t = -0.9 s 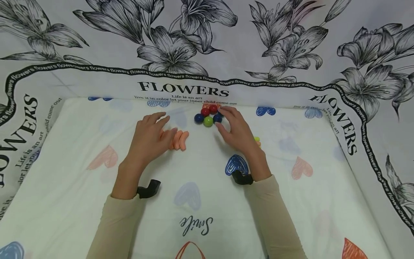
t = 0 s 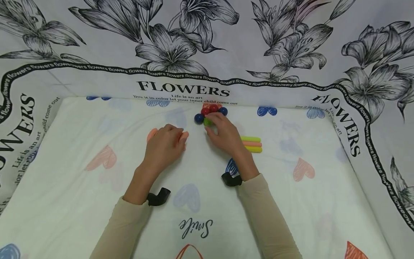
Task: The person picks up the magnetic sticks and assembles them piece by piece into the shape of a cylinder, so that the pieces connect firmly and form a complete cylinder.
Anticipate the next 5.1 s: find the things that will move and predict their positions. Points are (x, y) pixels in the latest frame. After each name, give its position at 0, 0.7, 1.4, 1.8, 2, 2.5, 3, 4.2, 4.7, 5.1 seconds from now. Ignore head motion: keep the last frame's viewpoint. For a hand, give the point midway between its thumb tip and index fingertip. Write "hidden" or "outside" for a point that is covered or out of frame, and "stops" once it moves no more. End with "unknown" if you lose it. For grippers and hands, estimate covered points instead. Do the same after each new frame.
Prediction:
green magnetic ball: (208, 122) (208, 126) (208, 129) (208, 129) (208, 129) (210, 133) (209, 133) (205, 136) (203, 137) (202, 139)
curved pink magnetic stick: (184, 139) (187, 141) (194, 146) (197, 149) (198, 151) (197, 150) (194, 146) (196, 149) stops
left hand: (180, 136) (183, 141) (193, 145) (196, 148) (196, 150) (197, 149) (195, 142) stops
right hand: (200, 123) (202, 126) (202, 128) (202, 128) (201, 129) (204, 132) (203, 134) (199, 137) stops

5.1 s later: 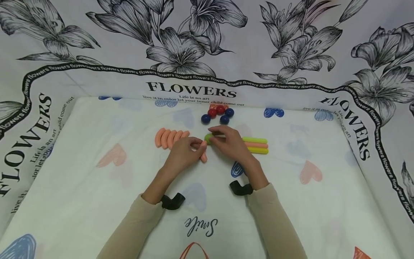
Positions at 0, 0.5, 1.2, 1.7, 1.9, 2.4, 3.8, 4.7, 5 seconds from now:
red magnetic ball: (212, 113) (212, 113) (211, 114) (211, 113) (212, 112) (212, 117) (216, 158) (215, 161) (215, 162)
right hand: (205, 135) (206, 114) (204, 114) (206, 113) (206, 112) (206, 116) (210, 160) (209, 163) (208, 164)

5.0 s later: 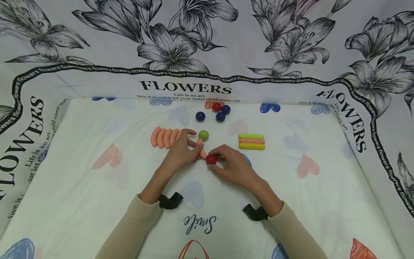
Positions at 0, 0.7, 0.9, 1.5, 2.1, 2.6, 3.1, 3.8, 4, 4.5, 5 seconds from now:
green magnetic ball: (203, 135) (204, 136) (204, 136) (199, 141) (198, 147) (198, 148) (197, 149) (196, 152) (196, 153) (194, 156) (193, 162)
red magnetic ball: (211, 160) (213, 160) (215, 159) (217, 160) (221, 161) stops
curved pink magnetic stick: (201, 149) (202, 150) (202, 151) (202, 155) (205, 160) (205, 161) (205, 162) (205, 164) (205, 164) (206, 167) (207, 170)
curved pink magnetic stick: (154, 137) (154, 137) (154, 137) (154, 137) (156, 136) (155, 137) (155, 136) (152, 134) (152, 131) (165, 129) (193, 140)
left hand: (195, 139) (187, 137) (177, 129) (151, 125) (150, 131) (150, 133) (149, 132) (149, 129) (147, 126) (165, 122) (191, 136)
right hand: (204, 162) (205, 161) (208, 161) (211, 162) (215, 164) stops

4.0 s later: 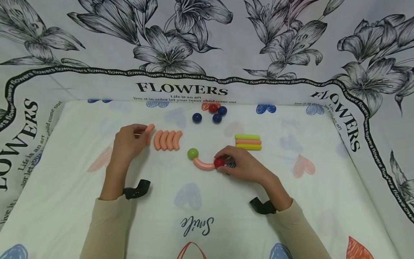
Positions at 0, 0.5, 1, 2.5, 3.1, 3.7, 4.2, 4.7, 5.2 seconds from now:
green magnetic ball: (193, 154) (191, 158) (190, 163) (192, 165) stops
curved pink magnetic stick: (148, 133) (162, 130) (190, 141) (193, 149) stops
left hand: (143, 128) (161, 123) (187, 137) (192, 146) stops

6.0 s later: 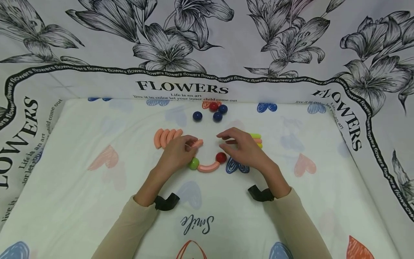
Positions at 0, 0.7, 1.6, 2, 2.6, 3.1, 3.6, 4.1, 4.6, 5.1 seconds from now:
red magnetic ball: (213, 106) (213, 106) (214, 106) (212, 106) (209, 105) (207, 122) (211, 134) (209, 137) (207, 141) (207, 141)
right hand: (215, 143) (206, 119) (204, 105) (204, 106) (201, 105) (201, 122) (204, 135) unknown

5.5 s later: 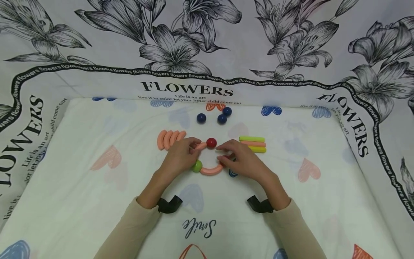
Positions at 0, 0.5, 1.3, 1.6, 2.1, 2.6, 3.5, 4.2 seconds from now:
green magnetic ball: (197, 166) (198, 167) (207, 173) (209, 175) (209, 174) (214, 170) (222, 167) (228, 162)
red magnetic ball: (225, 160) (225, 159) (224, 152) (224, 151) (224, 151) (221, 144) (214, 141) (209, 142)
red magnetic ball: (211, 143) (209, 143) (201, 146) (200, 147) (200, 148) (198, 148) (196, 154) (200, 161)
curved pink magnetic stick: (212, 171) (214, 171) (220, 169) (220, 171) (223, 162) (226, 155) (224, 150) (223, 148)
curved pink magnetic stick: (199, 148) (198, 149) (197, 163) (198, 165) (198, 165) (200, 164) (205, 168) (214, 169)
left hand: (197, 147) (197, 148) (192, 159) (190, 163) (189, 162) (164, 150) (157, 135) (155, 137)
right hand: (213, 156) (214, 161) (217, 154) (213, 165) (201, 177) (206, 173) (213, 170) (220, 165)

